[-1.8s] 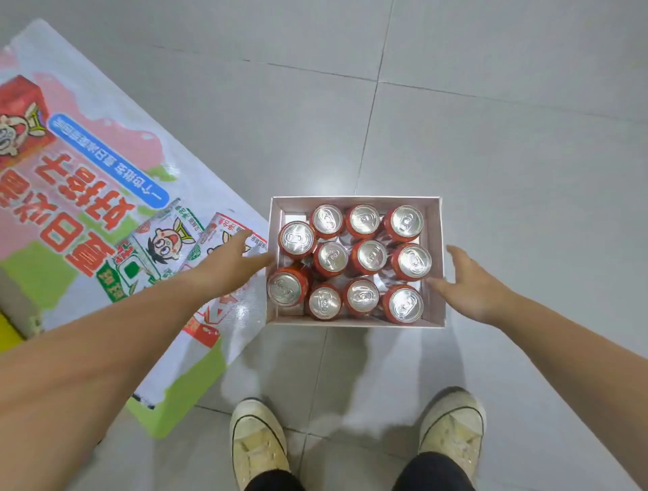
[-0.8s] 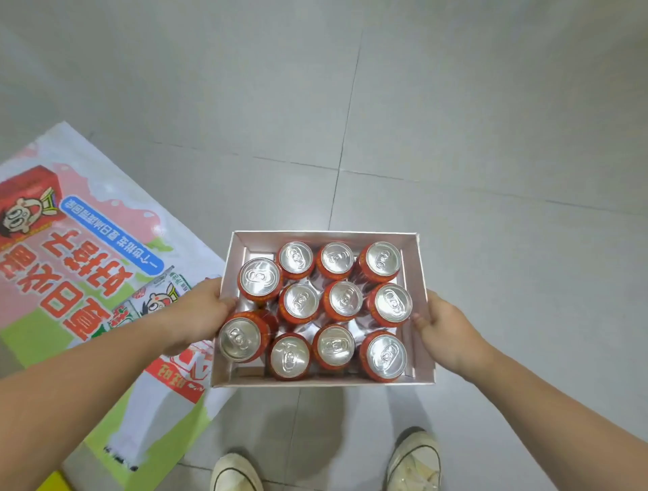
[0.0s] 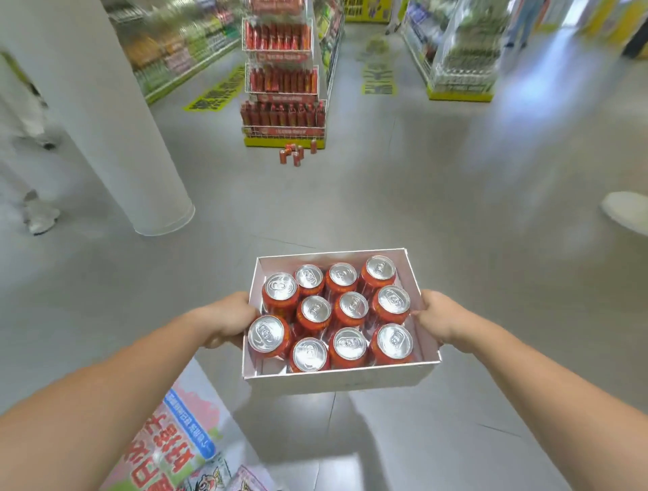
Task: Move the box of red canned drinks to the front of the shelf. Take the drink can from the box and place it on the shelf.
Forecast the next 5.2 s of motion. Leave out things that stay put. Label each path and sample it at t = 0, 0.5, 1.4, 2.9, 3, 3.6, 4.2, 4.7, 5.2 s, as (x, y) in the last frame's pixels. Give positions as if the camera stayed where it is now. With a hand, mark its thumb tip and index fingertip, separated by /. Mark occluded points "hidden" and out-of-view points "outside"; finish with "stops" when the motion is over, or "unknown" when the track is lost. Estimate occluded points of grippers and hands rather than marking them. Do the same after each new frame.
white cardboard box: (339, 320) (293, 155) (239, 67) (228, 70) (232, 76) (249, 126) (257, 144) stops
red drink can: (280, 294) (250, 137) (215, 63) (217, 70) (221, 76) (241, 126) (250, 144) stops
red drink can: (391, 305) (334, 137) (261, 56) (241, 72) (245, 77) (260, 129) (267, 147) stops
red drink can: (269, 337) (237, 147) (210, 61) (210, 59) (215, 64) (238, 115) (245, 133) stops
red drink can: (378, 273) (327, 122) (257, 51) (241, 67) (245, 73) (261, 124) (268, 142) stops
red drink can: (309, 280) (273, 130) (227, 57) (224, 65) (228, 71) (248, 121) (255, 139) stops
red drink can: (342, 279) (299, 128) (242, 54) (232, 65) (235, 71) (253, 121) (260, 139) stops
red drink can: (314, 314) (274, 145) (229, 62) (222, 65) (226, 71) (246, 121) (253, 139) stops
red drink can: (351, 310) (305, 145) (246, 63) (232, 71) (236, 77) (253, 127) (260, 145) stops
left hand: (260, 322)/(272, 325) (235, 159)/(245, 160) (211, 70)/(215, 72) (215, 68)/(214, 70) (219, 73)/(219, 75) (240, 123)/(241, 128) (248, 144)/(249, 146) (247, 145)/(248, 140) (249, 145)/(253, 141)
right hand: (410, 313)/(404, 315) (353, 143)/(344, 146) (265, 59)/(264, 61) (246, 75)/(246, 76) (249, 80)/(250, 81) (263, 127)/(264, 129) (269, 147)/(269, 145) stops

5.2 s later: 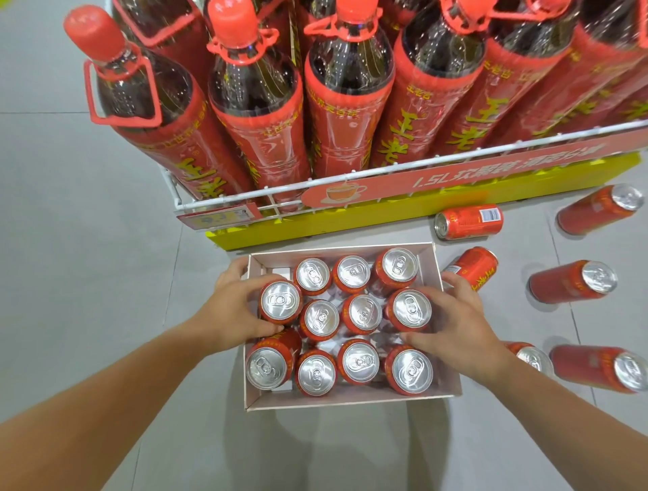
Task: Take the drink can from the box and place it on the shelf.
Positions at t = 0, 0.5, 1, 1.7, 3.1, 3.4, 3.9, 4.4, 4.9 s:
red drink can: (280, 302) (252, 262) hidden hidden hidden hidden hidden hidden hidden
red drink can: (409, 310) (437, 285) hidden hidden hidden hidden hidden hidden hidden
left hand: (283, 332)/(291, 279) (266, 282)/(254, 251) unknown
right hand: (403, 338)/(409, 293) (433, 296)/(442, 267) unknown

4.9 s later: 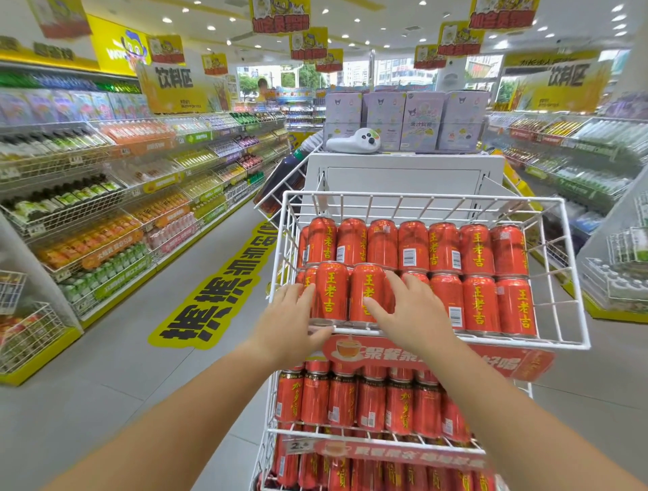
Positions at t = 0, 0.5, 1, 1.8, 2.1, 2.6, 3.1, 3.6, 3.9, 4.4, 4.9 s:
red drink can: outside outside outside outside outside outside outside outside (273, 482) (340, 314) (415, 278)
red drink can: outside outside outside outside outside outside outside outside (359, 451) (417, 325) (461, 287)
left hand: (335, 320)/(311, 279) (312, 441)/(306, 368) outside outside outside outside outside outside (292, 463)/(300, 431) (355, 293)/(353, 290) (426, 270)/(395, 247)
right hand: (368, 295)/(388, 269) (360, 434)/(386, 372) outside outside outside outside outside outside (346, 436)/(360, 433) (404, 300)/(426, 309) (453, 264)/(472, 261)

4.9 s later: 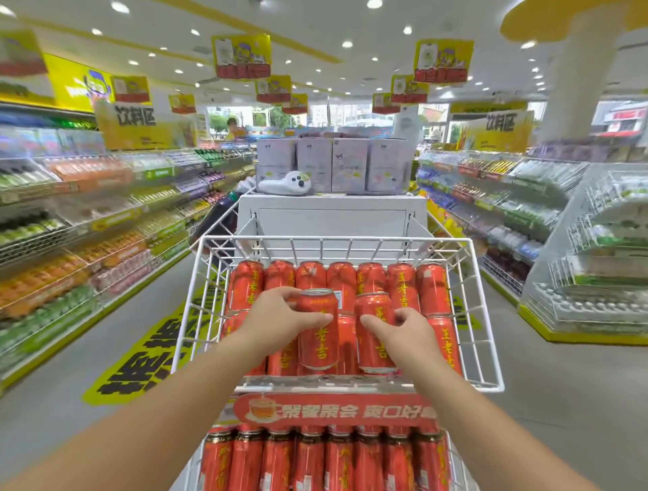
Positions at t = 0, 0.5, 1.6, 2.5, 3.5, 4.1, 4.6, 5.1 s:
red drink can: (318, 330) (331, 344) (327, 345) stops
red drink can: (377, 333) (369, 344) (365, 346) (362, 355) stops
left hand: (334, 319)/(308, 294) (344, 331)/(318, 305) (336, 329)/(319, 305) outside/(220, 410) outside outside outside outside
right hand: (364, 310)/(390, 304) (357, 322)/(383, 318) (352, 326)/(380, 323) (279, 477)/(330, 404) outside outside outside outside

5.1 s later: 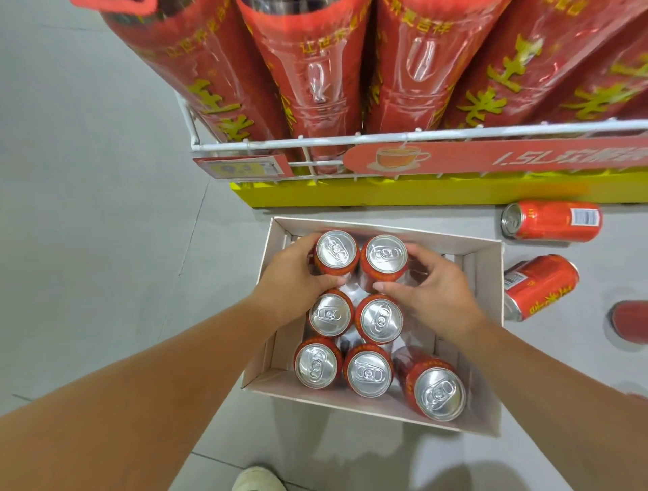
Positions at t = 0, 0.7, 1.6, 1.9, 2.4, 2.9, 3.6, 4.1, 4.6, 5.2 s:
red drink can: (336, 254) (326, 189) hidden hidden hidden hidden hidden hidden hidden hidden
red drink can: (385, 260) (504, 205) hidden hidden hidden hidden hidden hidden hidden hidden
left hand: (345, 282)/(338, 237) (344, 212)/(332, 175) unknown
right hand: (375, 291)/(387, 250) (504, 198)/(501, 162) unknown

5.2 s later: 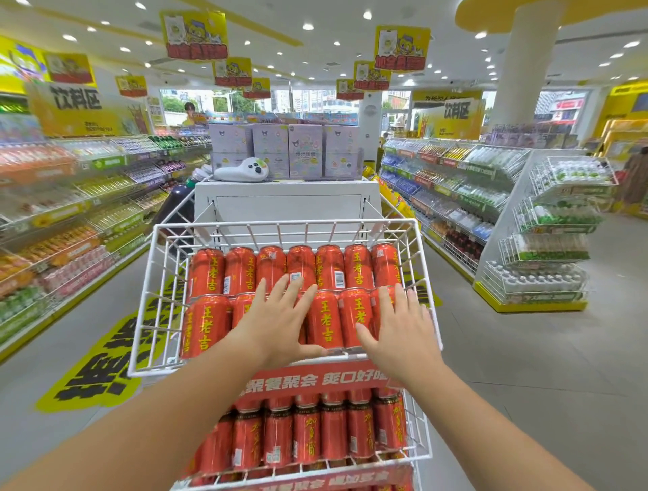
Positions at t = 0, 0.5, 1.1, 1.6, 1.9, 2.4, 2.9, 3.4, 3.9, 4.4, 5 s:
red drink can: hidden hidden outside outside outside outside outside outside outside outside (142, 271)
red drink can: hidden hidden outside outside outside outside outside outside outside (166, 481) (238, 282)
left hand: (330, 349)/(315, 282) (199, 455)/(197, 351) outside outside outside outside outside outside outside (98, 482)/(122, 443) (177, 263)/(173, 277)
right hand: (358, 320)/(385, 284) (268, 410)/(309, 347) outside outside outside outside outside outside outside (156, 477)/(195, 440) (232, 267)/(257, 257)

